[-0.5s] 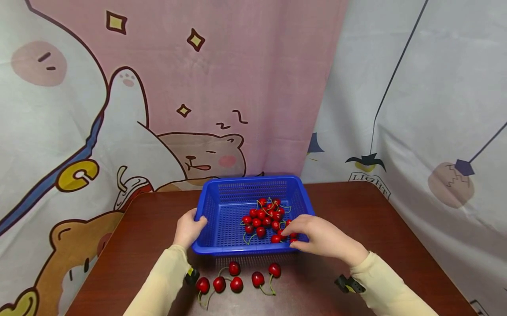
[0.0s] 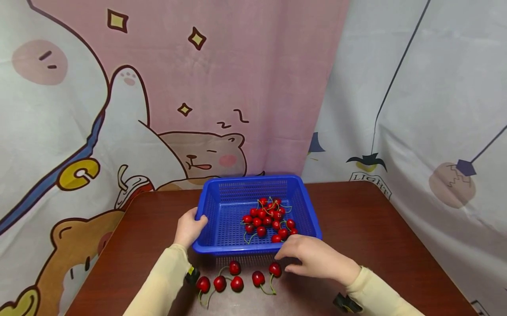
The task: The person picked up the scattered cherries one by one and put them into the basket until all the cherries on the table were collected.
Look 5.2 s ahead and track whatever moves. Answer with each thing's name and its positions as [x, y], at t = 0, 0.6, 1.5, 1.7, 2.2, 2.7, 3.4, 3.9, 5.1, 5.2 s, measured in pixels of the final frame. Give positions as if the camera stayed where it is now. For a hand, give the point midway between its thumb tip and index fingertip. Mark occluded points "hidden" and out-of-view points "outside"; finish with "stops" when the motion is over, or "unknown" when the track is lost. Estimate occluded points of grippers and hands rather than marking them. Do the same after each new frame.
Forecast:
pair of red cherries: [266, 276] [266, 276] [260, 279] [259, 279] [258, 278] [261, 274] [268, 256] [270, 212] [270, 227] [271, 228]
right hand: [283, 266] [279, 288] [274, 292] [272, 293] [269, 291] [268, 286] [266, 251] [269, 206] [267, 224] [268, 226]

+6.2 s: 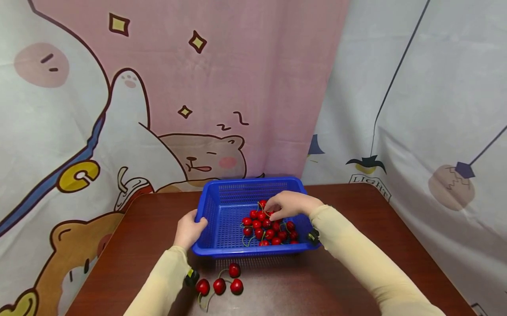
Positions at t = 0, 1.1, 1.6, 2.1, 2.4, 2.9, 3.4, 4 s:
left hand: [204, 216] [204, 216] [204, 216] [204, 214] [198, 212] [189, 226] [188, 254] [205, 291]
right hand: [270, 218] [309, 199] [312, 211] stops

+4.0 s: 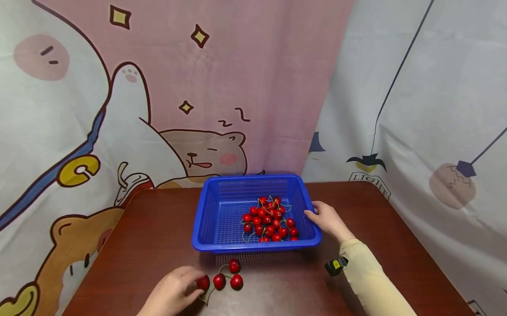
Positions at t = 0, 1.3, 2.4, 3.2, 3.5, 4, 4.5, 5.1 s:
pair of red cherries: [212, 283] [215, 280] [219, 255] [232, 207] [233, 197] [233, 199] [232, 211] [231, 219]
left hand: [205, 286] [213, 299] [213, 255] [227, 203] [230, 193] [234, 194] [233, 204] [232, 213]

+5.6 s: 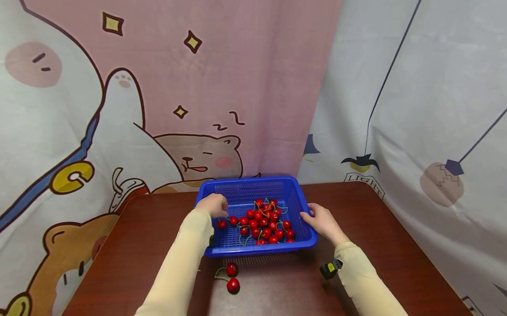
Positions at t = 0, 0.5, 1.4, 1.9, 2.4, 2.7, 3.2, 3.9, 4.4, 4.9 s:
left hand: [229, 215] [234, 207] [242, 232] [229, 256] [226, 279] [222, 280] [221, 285] [219, 286] [219, 284] [220, 277]

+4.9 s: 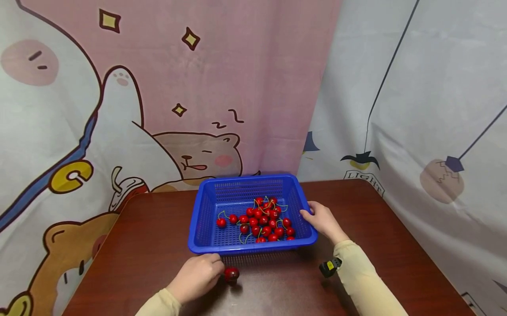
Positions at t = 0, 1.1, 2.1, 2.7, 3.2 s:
pair of red cherries: [231, 274] [238, 212] [236, 207] [231, 225] [228, 230]
left hand: [220, 275] [228, 216] [230, 209] [225, 222] [224, 224]

